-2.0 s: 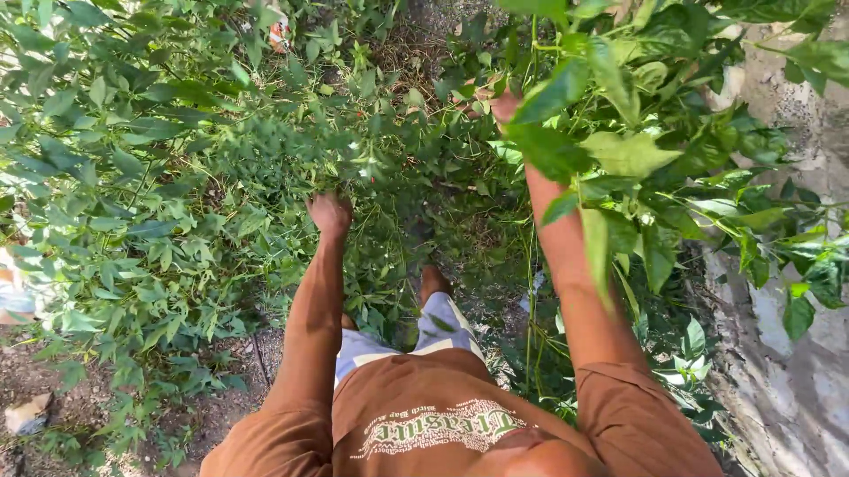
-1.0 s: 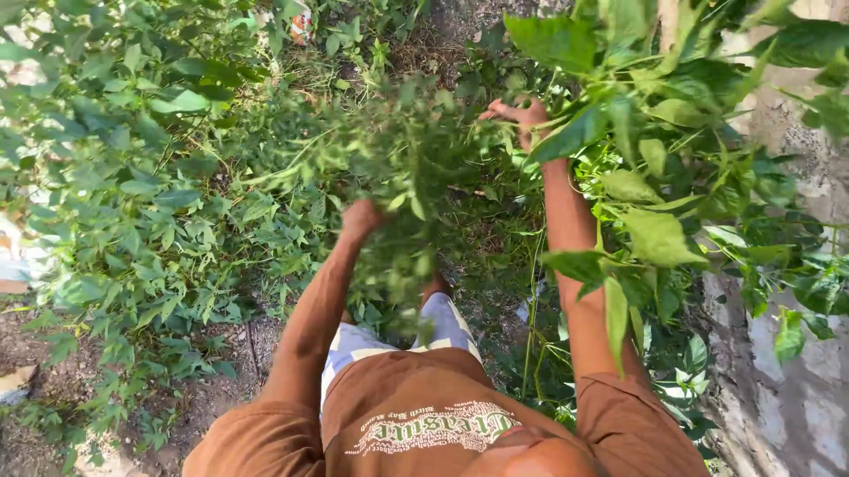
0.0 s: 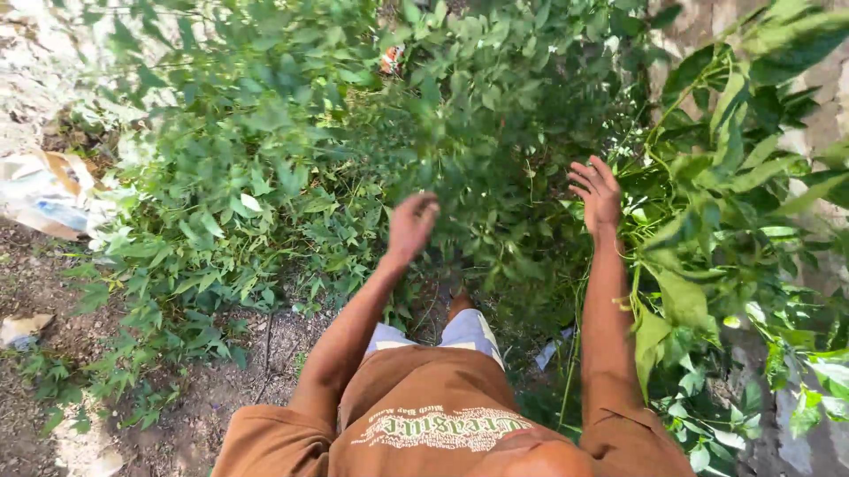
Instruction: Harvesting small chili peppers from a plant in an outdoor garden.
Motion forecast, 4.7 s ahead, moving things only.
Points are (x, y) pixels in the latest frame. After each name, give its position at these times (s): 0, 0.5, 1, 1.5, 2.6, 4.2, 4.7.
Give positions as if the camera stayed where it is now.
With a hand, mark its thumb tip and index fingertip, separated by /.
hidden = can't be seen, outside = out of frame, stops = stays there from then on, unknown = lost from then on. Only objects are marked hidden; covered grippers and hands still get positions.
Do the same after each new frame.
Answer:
small-leaved chili pepper plant: (497, 126) (497, 126) (511, 126) (539, 165) (524, 156) (547, 161) (556, 164)
left hand: (434, 205)/(435, 194) (361, 165)/(337, 126) (309, 200)/(287, 173) (247, 191)/(246, 188) unknown
right hand: (589, 168)/(588, 154) (475, 209)/(480, 200) (470, 155)/(479, 130) (518, 203)/(528, 189) (529, 213)/(521, 198) (387, 231)/(386, 200) (463, 133)/(465, 126)

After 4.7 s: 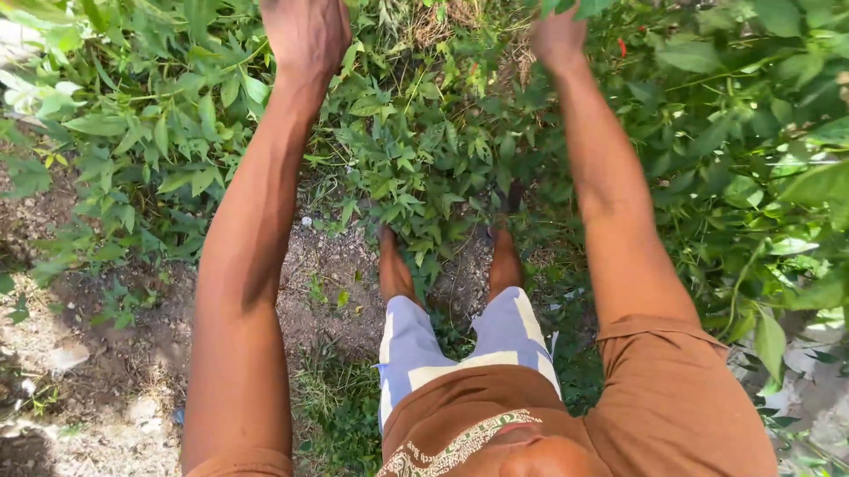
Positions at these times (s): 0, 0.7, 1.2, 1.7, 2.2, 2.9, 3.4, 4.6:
small-leaved chili pepper plant: (650, 93) (645, 116) (605, 140) (605, 140) (588, 148) (577, 147) (535, 132) (535, 134)
right hand: (536, 21)/(541, 10) (509, 47)/(519, 41) (454, 168)/(456, 141) (497, 124)/(504, 118) (463, 82)/(467, 71) (487, 75)/(481, 63) (470, 100)/(463, 96) (442, 72)/(444, 56)

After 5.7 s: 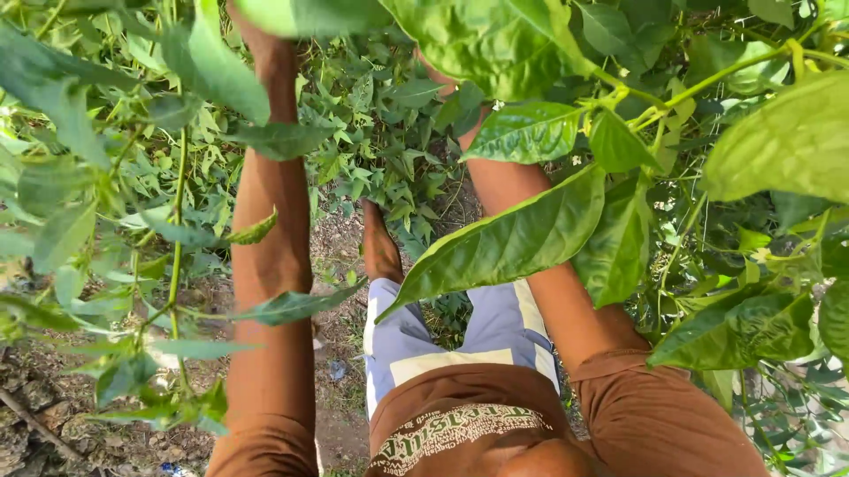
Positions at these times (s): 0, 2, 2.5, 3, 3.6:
small-leaved chili pepper plant: (557, 53) (548, 35) (531, 41) (516, 45) (529, 39)
right hand: (424, 24)/outside (476, 142)/(478, 122) (474, 170)/(466, 157) (462, 169)/(455, 150) (472, 182)/(466, 162)

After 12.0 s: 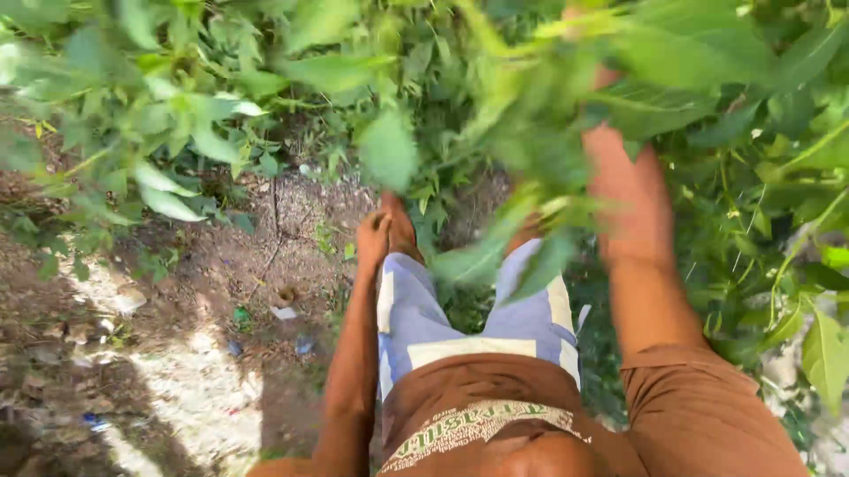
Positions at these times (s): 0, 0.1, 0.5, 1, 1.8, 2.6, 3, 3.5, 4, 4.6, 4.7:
small-leaved chili pepper plant: hidden hidden (627, 10) outside outside outside outside outside outside outside outside
left hand: (389, 218)/(387, 213) (390, 227)/(388, 222) (396, 217)/(401, 213) (414, 209)/(416, 202) (522, 108)/(519, 98) outside outside outside (447, 33)/(436, 41) outside outside

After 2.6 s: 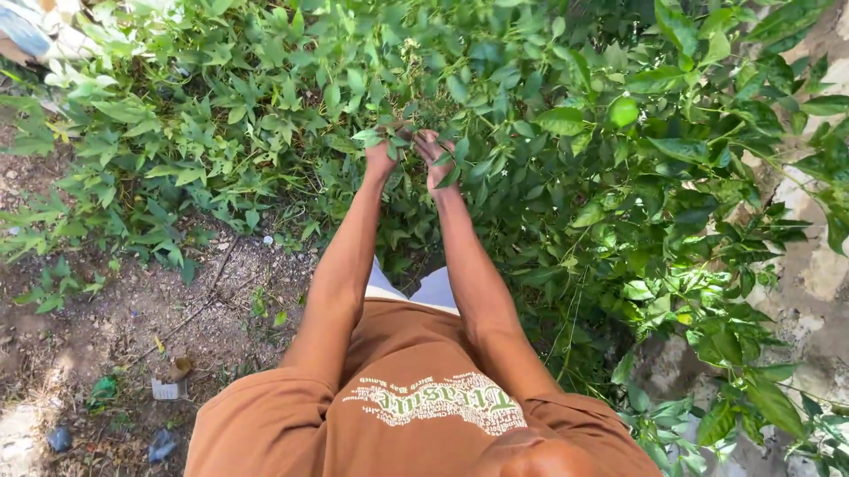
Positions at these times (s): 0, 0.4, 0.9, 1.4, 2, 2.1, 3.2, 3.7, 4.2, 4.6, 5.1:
small-leaved chili pepper plant: (471, 86) (458, 76) (464, 71) (470, 67) (478, 48) (476, 43) (482, 40) (487, 62) (498, 73) (498, 80) (493, 91)
left hand: (404, 133)/(406, 125) (402, 129)/(404, 122) (397, 121)/(400, 119) (371, 161)/(363, 165) (412, 112)/(411, 109) (403, 112)/(403, 109) (415, 124)/(416, 113) (405, 150)/(416, 148) (391, 153)/(401, 156) (410, 130)/(414, 100) (414, 113)/(412, 113)
right hand: (429, 134)/(425, 128) (427, 133)/(424, 129) (422, 134)/(421, 131) (431, 130)/(429, 126) (433, 118)/(430, 116) (431, 118)/(429, 117) (449, 112)/(440, 107) (418, 137)/(415, 139) (434, 140)/(430, 145) (436, 157)/(433, 155) (426, 162)/(430, 161)

